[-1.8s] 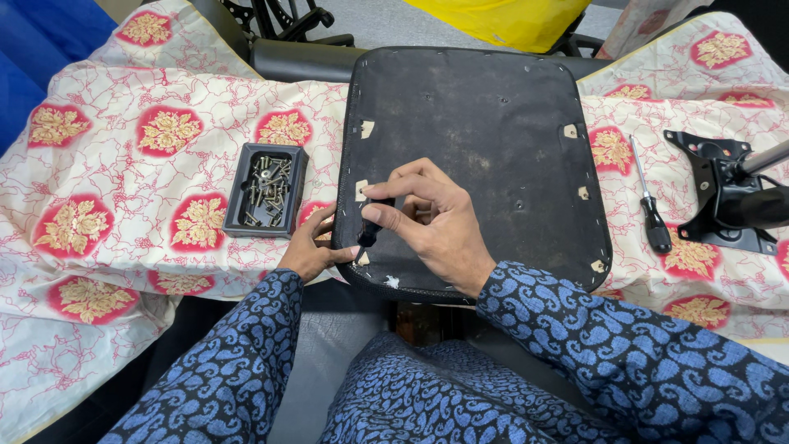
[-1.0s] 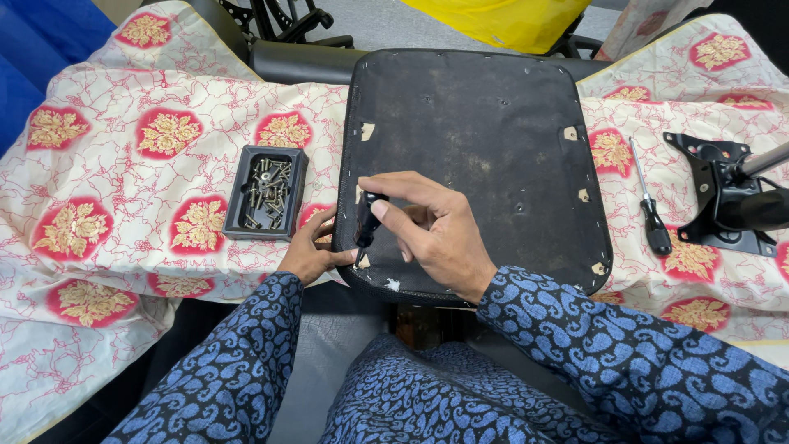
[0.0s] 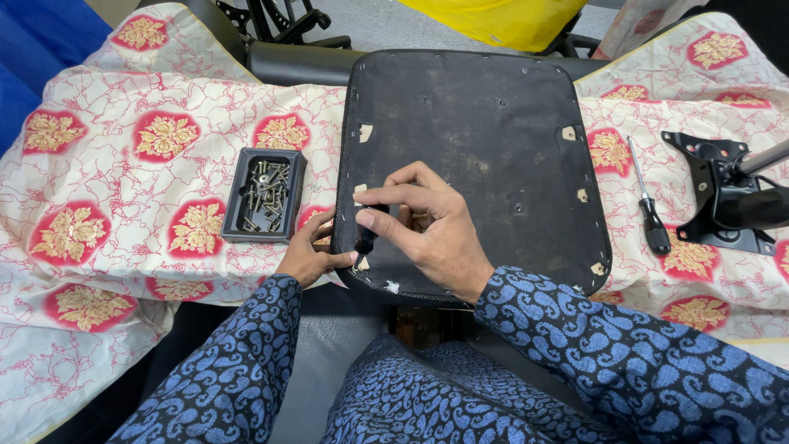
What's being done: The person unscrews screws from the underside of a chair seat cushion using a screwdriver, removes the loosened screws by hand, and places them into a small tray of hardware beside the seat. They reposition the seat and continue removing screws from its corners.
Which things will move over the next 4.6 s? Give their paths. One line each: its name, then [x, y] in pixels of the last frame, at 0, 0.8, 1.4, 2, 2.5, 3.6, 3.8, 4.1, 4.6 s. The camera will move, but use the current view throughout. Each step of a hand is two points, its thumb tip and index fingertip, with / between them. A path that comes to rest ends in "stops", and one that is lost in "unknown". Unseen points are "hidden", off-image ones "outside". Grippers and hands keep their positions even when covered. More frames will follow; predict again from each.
right hand: [364, 220]/[358, 196] [380, 214]/[361, 199] [381, 215]/[363, 194] [379, 215]/[361, 192] [384, 214]/[364, 192] [371, 220]/[363, 204] [374, 218]/[363, 196] [366, 222]/[362, 202] [367, 224]/[364, 207]

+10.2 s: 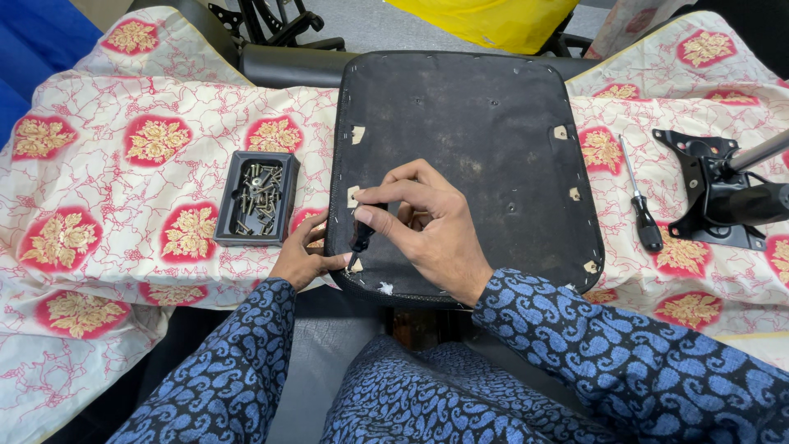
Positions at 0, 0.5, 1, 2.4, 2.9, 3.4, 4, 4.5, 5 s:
right hand: [364, 217]/[358, 196] [362, 219]/[358, 196] [367, 216]/[363, 194] [367, 219]/[358, 197] [368, 217]/[362, 197] [387, 212]/[369, 188] [367, 226]/[353, 204] stops

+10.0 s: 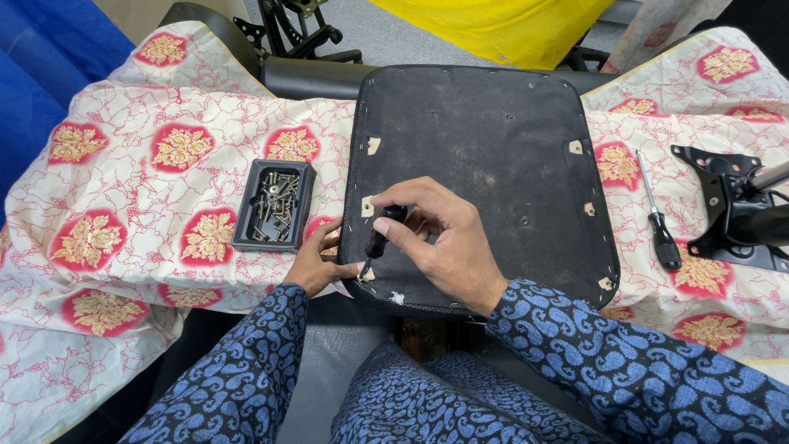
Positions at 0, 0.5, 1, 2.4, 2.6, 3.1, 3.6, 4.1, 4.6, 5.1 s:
black-handled screwdriver: [376, 244] [452, 168] [449, 197] stops
left hand: [361, 272]/[341, 219] [363, 270]/[341, 218] [362, 267]/[340, 221] [351, 268]/[344, 229] [349, 270]/[344, 230] stops
right hand: [381, 228]/[374, 204] [487, 166]/[487, 150] [468, 239]/[470, 234] [364, 284]/[360, 276] [371, 288]/[355, 284] [370, 292]/[351, 282] [367, 290]/[344, 281] [360, 289]/[341, 272] [363, 290]/[349, 274] [360, 284]/[353, 273]

